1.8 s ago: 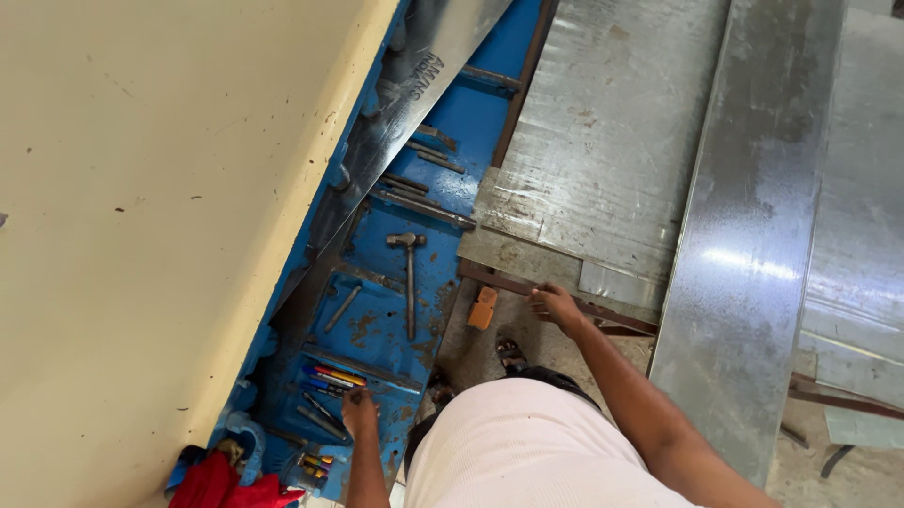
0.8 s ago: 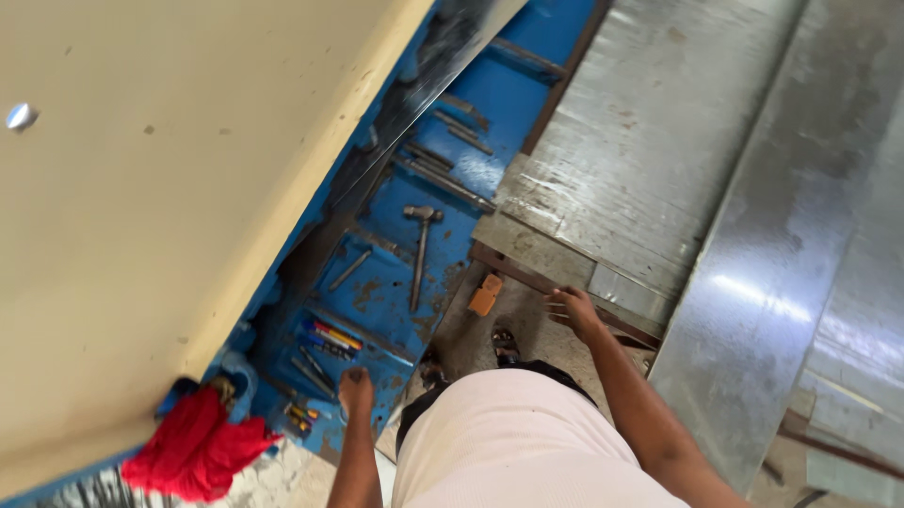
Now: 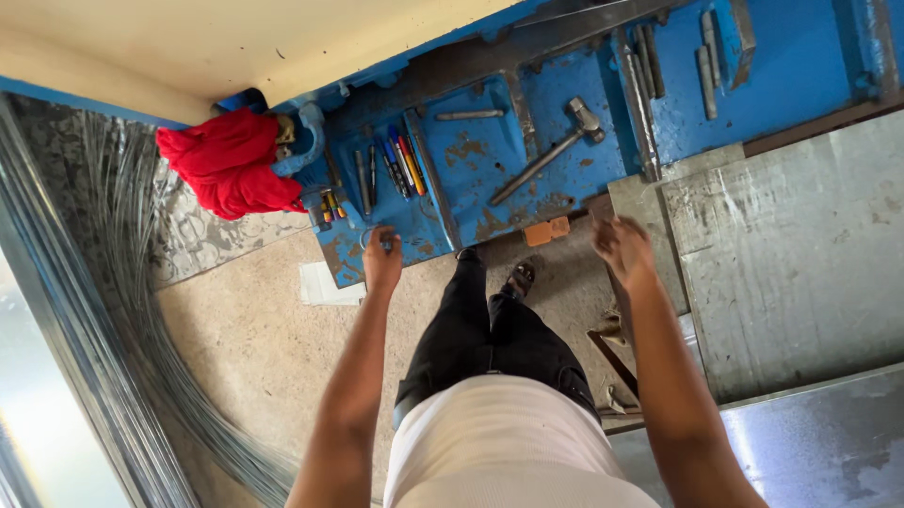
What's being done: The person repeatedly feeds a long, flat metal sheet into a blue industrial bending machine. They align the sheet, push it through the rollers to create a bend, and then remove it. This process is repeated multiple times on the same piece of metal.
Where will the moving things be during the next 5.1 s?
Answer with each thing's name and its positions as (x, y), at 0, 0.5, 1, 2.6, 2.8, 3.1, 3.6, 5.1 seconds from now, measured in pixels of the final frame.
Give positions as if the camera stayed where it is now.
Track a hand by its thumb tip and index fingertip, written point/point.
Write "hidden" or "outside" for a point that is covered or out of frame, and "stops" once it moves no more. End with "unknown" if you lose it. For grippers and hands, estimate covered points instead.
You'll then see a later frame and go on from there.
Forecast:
metal strip printed AM/NS INDIA: (607, 14) hidden hidden (590, 3) (591, 8) (587, 6) (559, 25) (543, 74)
left hand: (395, 237)/(389, 230) (387, 247)/(380, 241) (378, 261)/(374, 255) (467, 65)/(452, 40) (470, 57)/(453, 44) (476, 70)/(453, 48) (490, 107)/(469, 74) (408, 150)/(377, 133)
right hand: (617, 221)/(614, 221) (579, 159)/(574, 157) (642, 174)/(635, 172) (532, 27)/(532, 8) (524, 23)/(522, 13) (522, 30)/(527, 21) (544, 63)/(543, 40) (561, 137)/(561, 108)

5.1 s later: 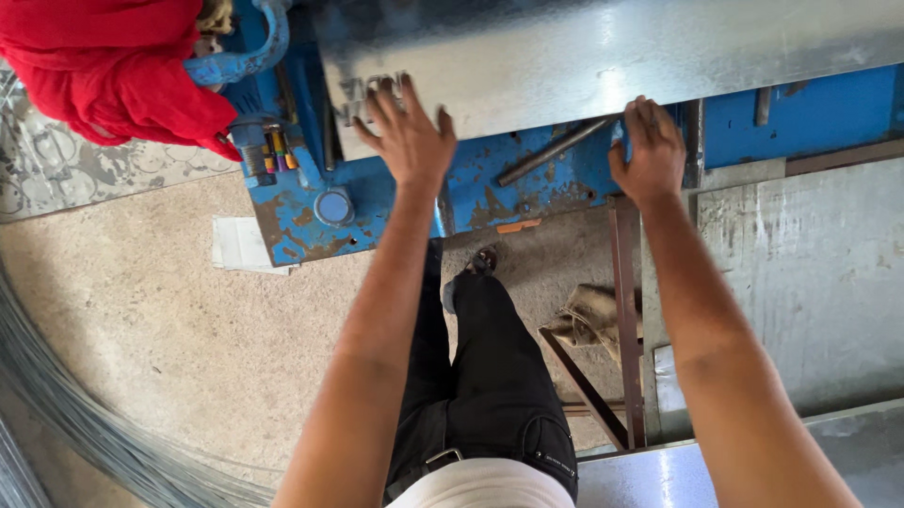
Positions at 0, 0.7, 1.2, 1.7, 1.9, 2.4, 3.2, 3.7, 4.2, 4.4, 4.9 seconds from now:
metal strip printed AM/NS INDIA: (636, 54) (622, 67) (579, 60) (584, 76) (618, 80) (671, 52) (665, 62) (674, 70) (661, 73) (666, 71) (709, 60)
left hand: (437, 108)/(401, 74) (471, 162)/(446, 95) (455, 147)/(435, 108) (455, 154)/(435, 115) (470, 157)/(455, 117) (476, 141)/(471, 106) (478, 132)/(481, 115) (484, 138)/(490, 110) stops
right hand: (622, 137)/(635, 102) (636, 139)/(636, 125) (627, 128)/(619, 114) (614, 73)/(614, 63) (574, 80)/(595, 59) (540, 86)/(563, 57) (540, 96)/(564, 63) (538, 111)/(559, 80) (531, 111)/(552, 83) (529, 112)/(551, 80) (535, 118)/(555, 88)

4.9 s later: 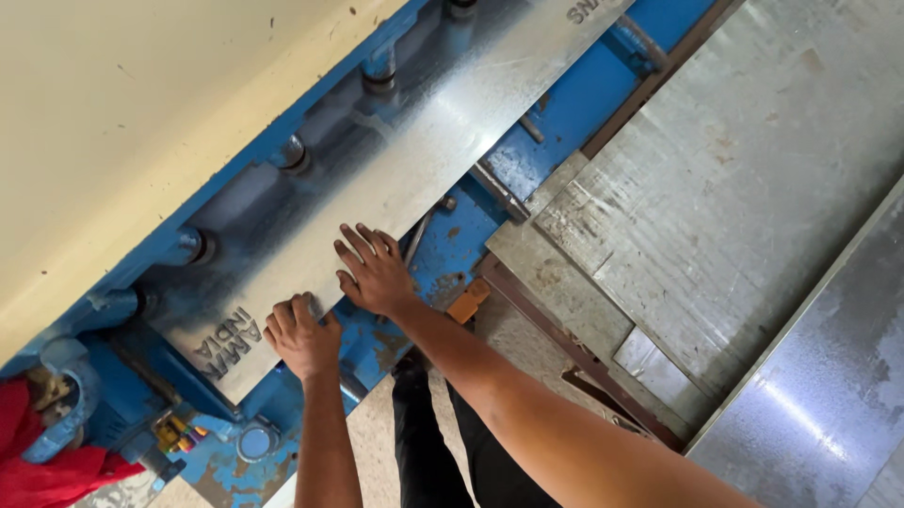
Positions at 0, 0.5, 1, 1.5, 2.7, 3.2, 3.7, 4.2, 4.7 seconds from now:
metal strip printed AM/NS INDIA: (424, 148) (437, 145) (428, 145) (381, 178) (370, 183) (374, 185) (376, 179) (374, 188) (376, 192)
right hand: (341, 272)/(338, 243) (346, 269)/(344, 241) (343, 268)/(340, 238) (348, 301)/(334, 264) (331, 293)/(327, 259) (341, 282)/(331, 256) stops

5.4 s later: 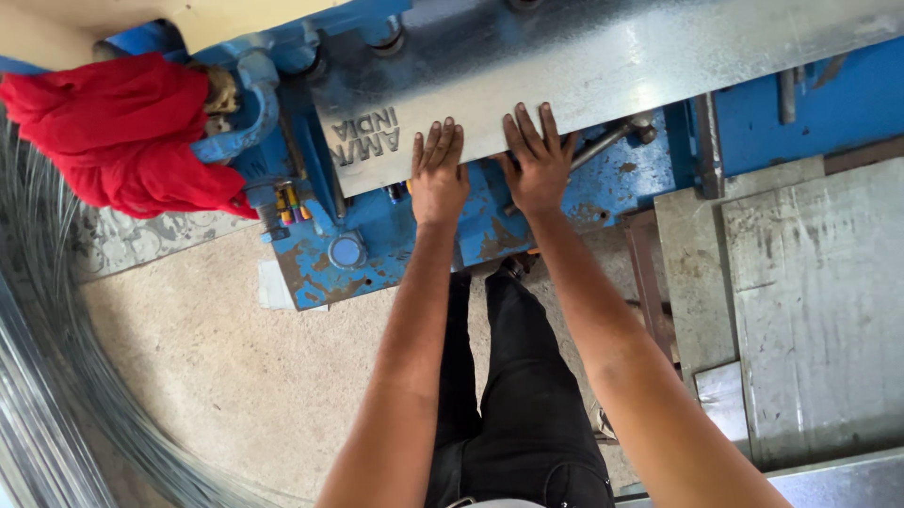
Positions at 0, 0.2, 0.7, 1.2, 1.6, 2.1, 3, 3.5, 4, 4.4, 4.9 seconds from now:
metal strip printed AM/NS INDIA: (621, 59) (630, 62) (669, 59) (734, 32) (798, 11) outside outside (857, 246) outside outside hidden
plain long galvanized metal sheet: (840, 483) (840, 483) (840, 483) (840, 483) (840, 483) (840, 483) (840, 483) (764, 466) (693, 390) (666, 404) (662, 417)
left hand: (456, 160)/(457, 127) (456, 160)/(458, 129) (454, 162)/(458, 129) (457, 150)/(468, 120) (465, 142)/(466, 117) (513, 195)/(520, 172) (492, 260)/(488, 227) (619, 280)/(624, 285) (540, 412)/(536, 395) (529, 426)/(528, 406) (523, 417)/(520, 399)
right hand: (495, 154)/(504, 118) (496, 157)/(505, 119) (494, 156)/(506, 117) (502, 149)/(514, 113) (521, 160)/(517, 109) (571, 204)/(594, 168) (647, 307)/(630, 300) (745, 426)/(754, 424) outside outside outside

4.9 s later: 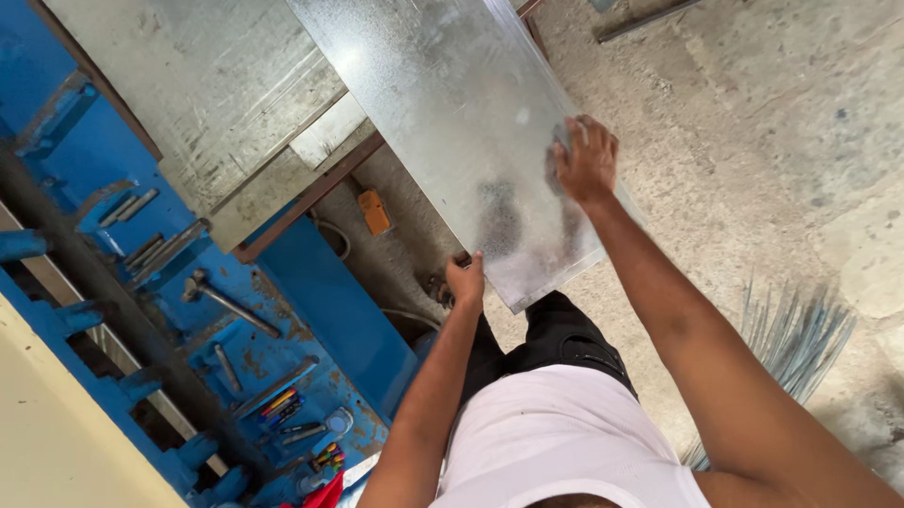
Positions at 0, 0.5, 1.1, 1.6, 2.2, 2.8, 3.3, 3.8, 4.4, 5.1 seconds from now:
plain long galvanized metal sheet: (445, 113) (447, 125) (432, 97) (292, 96) (243, 213) (155, 218) (183, 197) (194, 219) (214, 251) (184, 257)
left hand: (478, 252)/(467, 254) (477, 257)/(463, 260) (457, 250)/(458, 248) (347, 315)/(362, 308) (252, 376)/(265, 375) (233, 409)/(223, 411) (310, 419)/(288, 442) (348, 390)/(315, 392) (325, 403)/(301, 404) (308, 427)/(293, 425)
right hand: (556, 148)/(565, 121) (522, 181)/(528, 146) (554, 157)/(577, 147) (475, 251)/(493, 248) (386, 355)/(409, 334) (307, 346)/(320, 340) (304, 262)/(317, 246) (258, 240)/(269, 236) (250, 225)/(259, 227) (236, 222)/(237, 231)

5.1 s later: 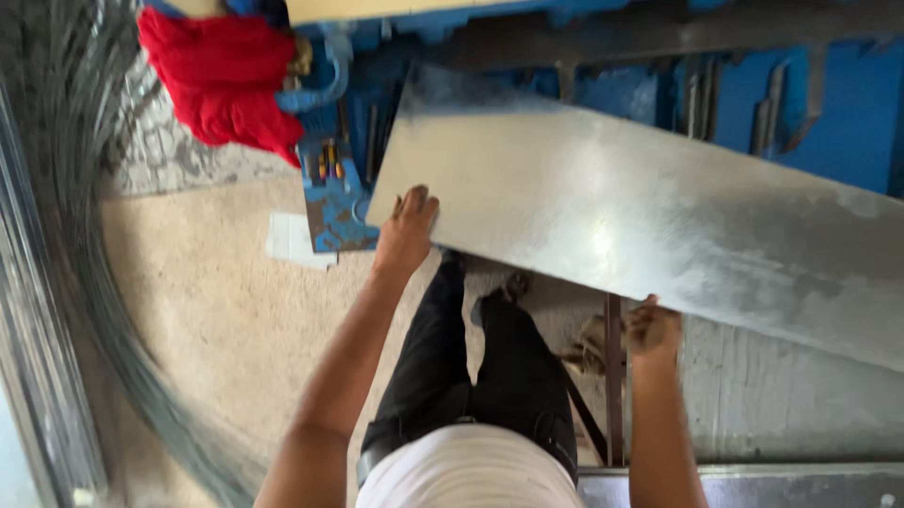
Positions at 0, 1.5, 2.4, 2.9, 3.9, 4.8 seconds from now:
plain long galvanized metal sheet: (650, 219) (625, 175) (599, 149) (593, 136) (575, 92) (589, 113)
left hand: (421, 227)/(432, 211) (377, 192)/(356, 183) (373, 214)/(376, 223) (373, 205)/(376, 214) (372, 143)/(369, 149) (370, 145)/(365, 150)
right hand: (645, 306)/(640, 308) (562, 236)/(563, 236) (527, 239)/(522, 244) (521, 222)/(515, 229) (523, 161)/(517, 169) (534, 191)/(548, 164)

